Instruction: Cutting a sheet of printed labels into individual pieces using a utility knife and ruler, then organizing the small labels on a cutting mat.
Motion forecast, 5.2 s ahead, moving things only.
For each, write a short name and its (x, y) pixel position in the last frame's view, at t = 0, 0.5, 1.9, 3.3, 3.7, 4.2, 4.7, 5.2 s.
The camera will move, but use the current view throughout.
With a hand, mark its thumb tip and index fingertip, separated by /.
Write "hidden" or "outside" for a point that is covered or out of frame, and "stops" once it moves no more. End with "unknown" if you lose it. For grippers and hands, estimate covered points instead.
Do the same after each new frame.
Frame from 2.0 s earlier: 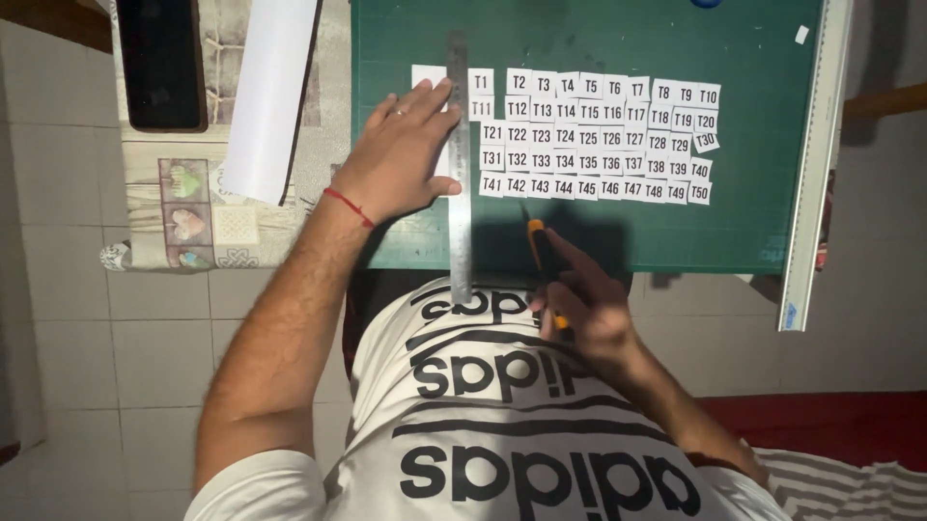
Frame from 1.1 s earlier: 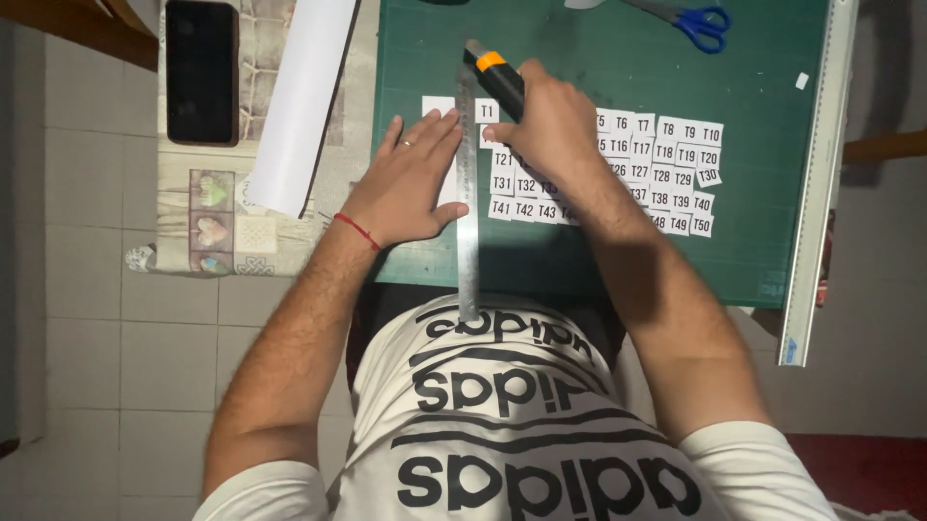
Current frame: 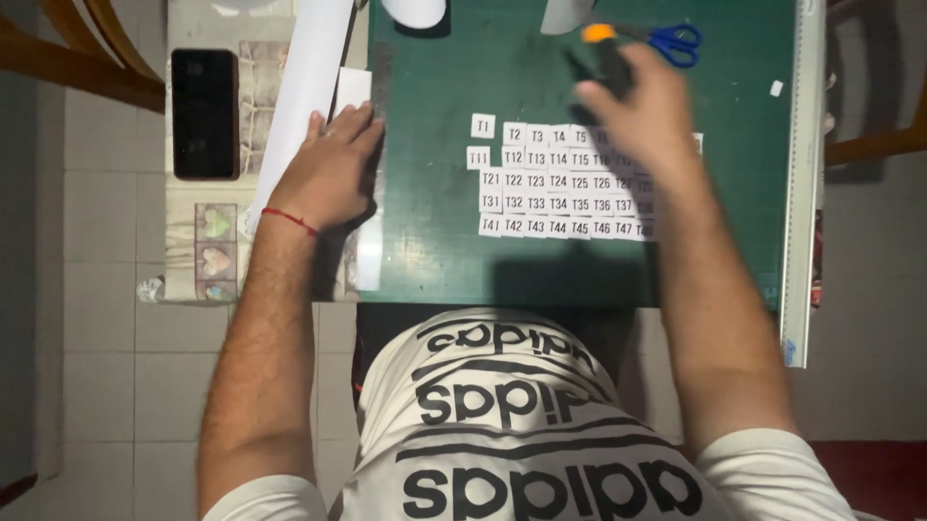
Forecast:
black and orange utility knife: (610, 62) (756, 110) (801, 125) stops
steel ruler: (372, 181) (346, 157) stops
blank white paper offcut: (348, 130) (326, 109) (326, 128) stops
stack of small labels topped by T1: (482, 126) (482, 126) (566, 128) (661, 82) (656, 85) (647, 89) (646, 92) (641, 98)
small white label T2: (514, 135) (514, 135) hidden (529, 127) (596, 91) (642, 89) hidden hidden
left hand: (349, 193)/(381, 119) (401, 134)/(413, 113) (562, 120)/(562, 119) (519, 126)/(517, 128) (580, 82)/(595, 84) (648, 85)/(649, 64) (568, 108)/(569, 99) (542, 145)/(542, 126)
right hand: (582, 87)/(602, 55) (741, 124)/(764, 100) (651, 101)/(654, 77) (662, 84)/(670, 63) (659, 85)/(666, 67) (648, 92)/(656, 66) (646, 97)/(654, 72) (643, 101)/(650, 76)

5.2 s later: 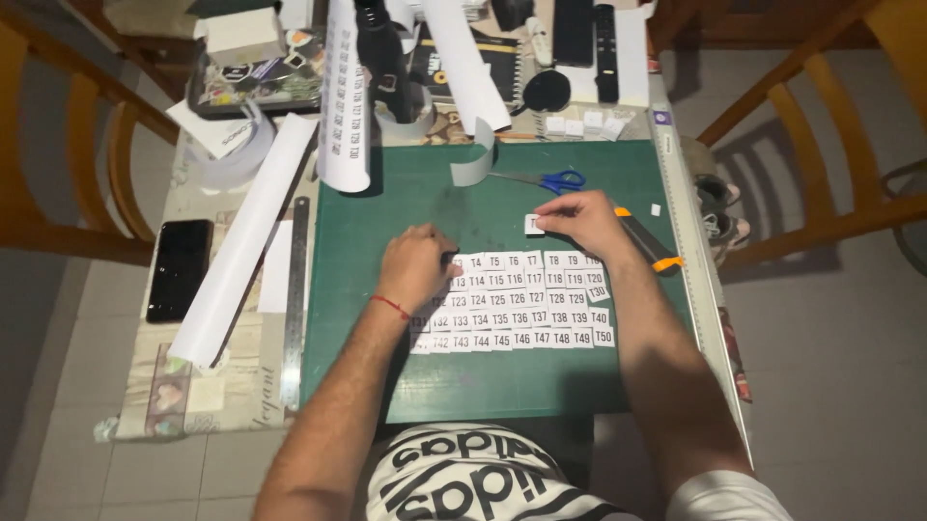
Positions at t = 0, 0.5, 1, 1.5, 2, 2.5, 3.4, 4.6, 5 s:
small white label T3: (458, 265) (467, 241) (508, 221) (519, 229) hidden hidden hidden hidden hidden
small white label T4: (477, 263) (477, 263) (477, 263) (477, 263) (477, 263) (477, 261) (513, 224) hidden hidden
left hand: (456, 268)/(456, 252) (462, 239)/(463, 235) (498, 217)/(503, 208) (513, 222)/(517, 200) (465, 287)/(464, 269) (474, 275)/(466, 267) (507, 226)/(508, 216) (486, 261)/(485, 255) (490, 261)/(490, 257)
right hand: (534, 227)/(537, 208) (534, 229)/(537, 211) (533, 230)/(536, 211) (526, 230)/(528, 213) (533, 220)/(532, 202) (542, 218)/(536, 205) (538, 218)/(536, 203) (548, 212)/(547, 197) (549, 210)/(549, 197)

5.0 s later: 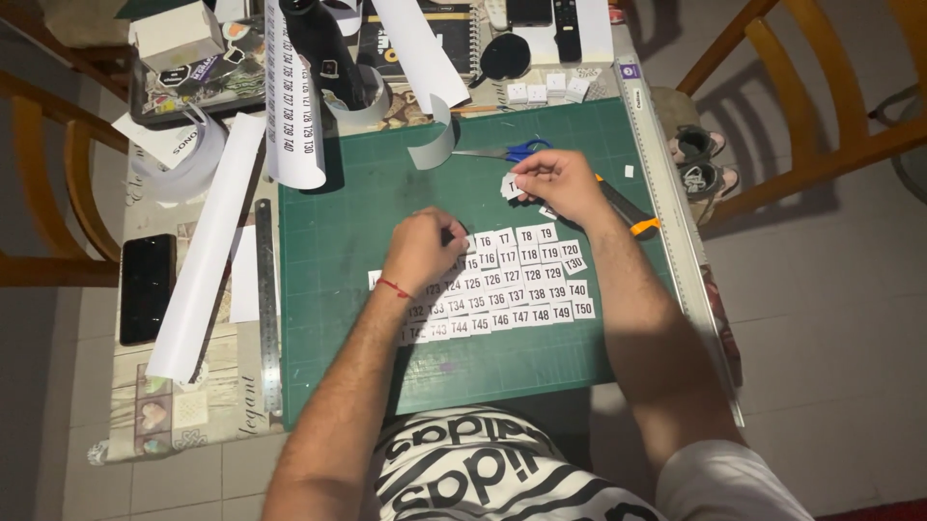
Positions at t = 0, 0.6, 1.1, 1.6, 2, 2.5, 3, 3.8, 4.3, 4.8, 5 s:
small white label T5: (468, 245) (480, 191) (502, 197) hidden hidden hidden hidden hidden hidden hidden hidden
small white label T6: (485, 242) (485, 242) (485, 242) (487, 243) (484, 229) (486, 203) hidden hidden hidden hidden hidden
small white label T7: (504, 239) (504, 239) (504, 239) (504, 239) (504, 239) (504, 239) (504, 239) (508, 238) (485, 201) (503, 194) hidden
left hand: (461, 242)/(461, 238) (471, 190)/(472, 170) (500, 195)/(493, 170) (479, 247)/(482, 240) (474, 232)/(477, 228) (480, 203)/(477, 183) (501, 209)/(488, 202) (505, 242)/(499, 238) (475, 201)/(477, 190) (497, 194)/(495, 167) (504, 200)/(494, 170)

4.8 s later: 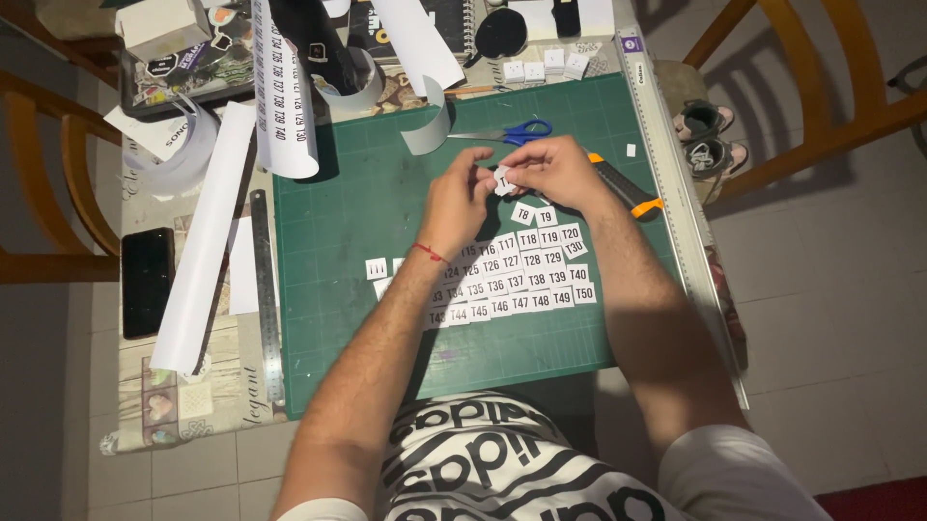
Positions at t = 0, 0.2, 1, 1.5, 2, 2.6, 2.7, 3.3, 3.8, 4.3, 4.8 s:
stack of small labels topped by T1: (504, 181) (509, 173) (512, 170) (507, 176) (518, 159) (521, 158) (522, 157) (513, 171) (528, 150) (515, 165) (502, 168)
small white label T8: (523, 213) (523, 213) (494, 179) (503, 177) hidden hidden hidden hidden hidden hidden hidden
small white label T9: (545, 216) (545, 216) (545, 216) (545, 216) (545, 216) (538, 205) (516, 188) (509, 172) hidden hidden hidden
small white label T10: hidden (545, 189) (545, 189) (545, 189) (545, 189) (545, 189) (545, 189) (545, 189) (544, 182) (507, 159) hidden
left hand: (492, 181)/(490, 153) (499, 186)/(489, 156) (483, 180)/(486, 172) (490, 182)/(492, 158) (523, 197)/(518, 193) (529, 210)/(525, 206) (504, 195)/(505, 191) (497, 166)/(500, 139) (538, 192)/(531, 173) (497, 169)/(496, 157) (496, 166)/(496, 153)
right hand: (506, 179)/(503, 162) (513, 168)/(510, 152) (513, 165)/(511, 149) (509, 175)/(507, 156) (523, 154)/(521, 138) (524, 155)/(524, 138) (525, 155)/(525, 138) (513, 169)/(509, 151) (532, 146)/(532, 126) (517, 163)/(514, 140) (504, 169)/(504, 140)

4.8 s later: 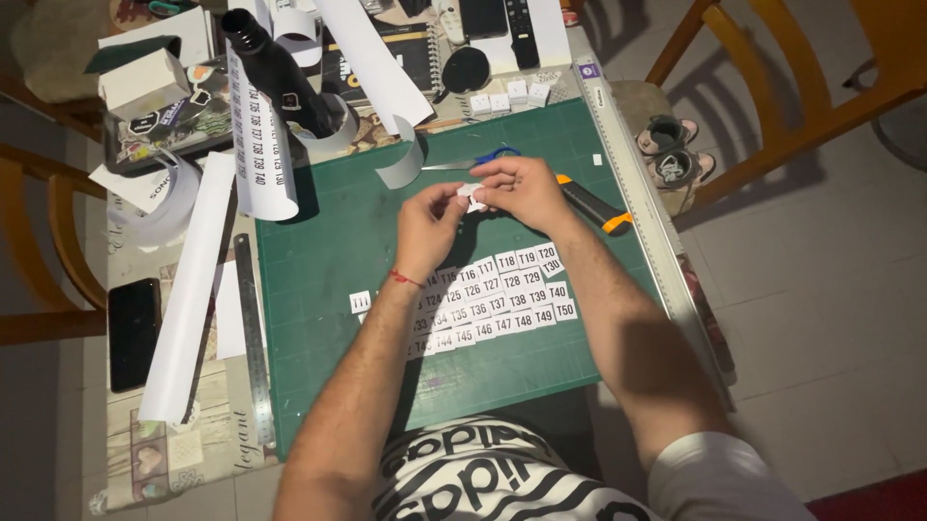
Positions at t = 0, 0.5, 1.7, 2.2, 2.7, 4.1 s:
stack of small labels topped by T1: (472, 197) (489, 200) (491, 206) (485, 215) (461, 226) (460, 231)
small white label T11: (359, 301) (359, 301) (359, 301) (359, 301) (359, 301) (410, 253)
left hand: (466, 196)/(465, 183) (485, 215)/(484, 178) (484, 220)/(489, 187) (480, 211)/(481, 204) (446, 233)/(452, 231) (403, 251)/(399, 238)
right hand: (474, 198)/(472, 171) (481, 200)/(491, 195) (482, 202)/(488, 198) (479, 214)/(491, 199) (463, 231)/(456, 215) (463, 235)/(460, 220)

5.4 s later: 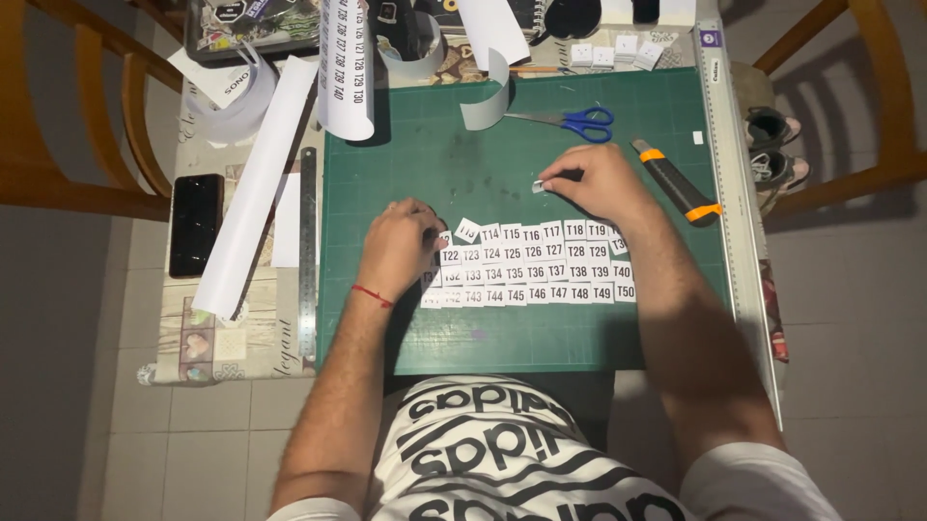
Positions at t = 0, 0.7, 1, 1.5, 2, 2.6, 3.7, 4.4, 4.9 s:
stack of small labels topped by T1: (539, 185) (527, 199) (526, 199) (540, 184) (534, 191) (522, 204) (531, 198) (522, 207) (535, 192)
small white label T12: (445, 237) (516, 199) hidden hidden hidden hidden hidden hidden hidden
small white label T13: (466, 230) (468, 231) (469, 231) (470, 232) (467, 203) (516, 205) hidden hidden hidden
small white label T14: (490, 233) (490, 233) (490, 233) (490, 233) (490, 233) hidden (486, 212) (517, 206) hidden
left hand: (441, 244)/(443, 232) (509, 196)/(509, 172) (519, 191)/(519, 164) (461, 231)/(470, 222) (456, 198)/(461, 187) (513, 200)/(514, 174) (475, 211)/(478, 207) (512, 198)/(515, 170) (506, 231)/(515, 220)
right hand: (548, 186)/(542, 178) (531, 203)/(529, 180) (529, 202)/(526, 183) (543, 189)/(545, 169) (536, 192)/(538, 174) (526, 209)/(523, 186) (535, 201)/(533, 183) (523, 212)/(520, 190) (539, 196)/(535, 175)

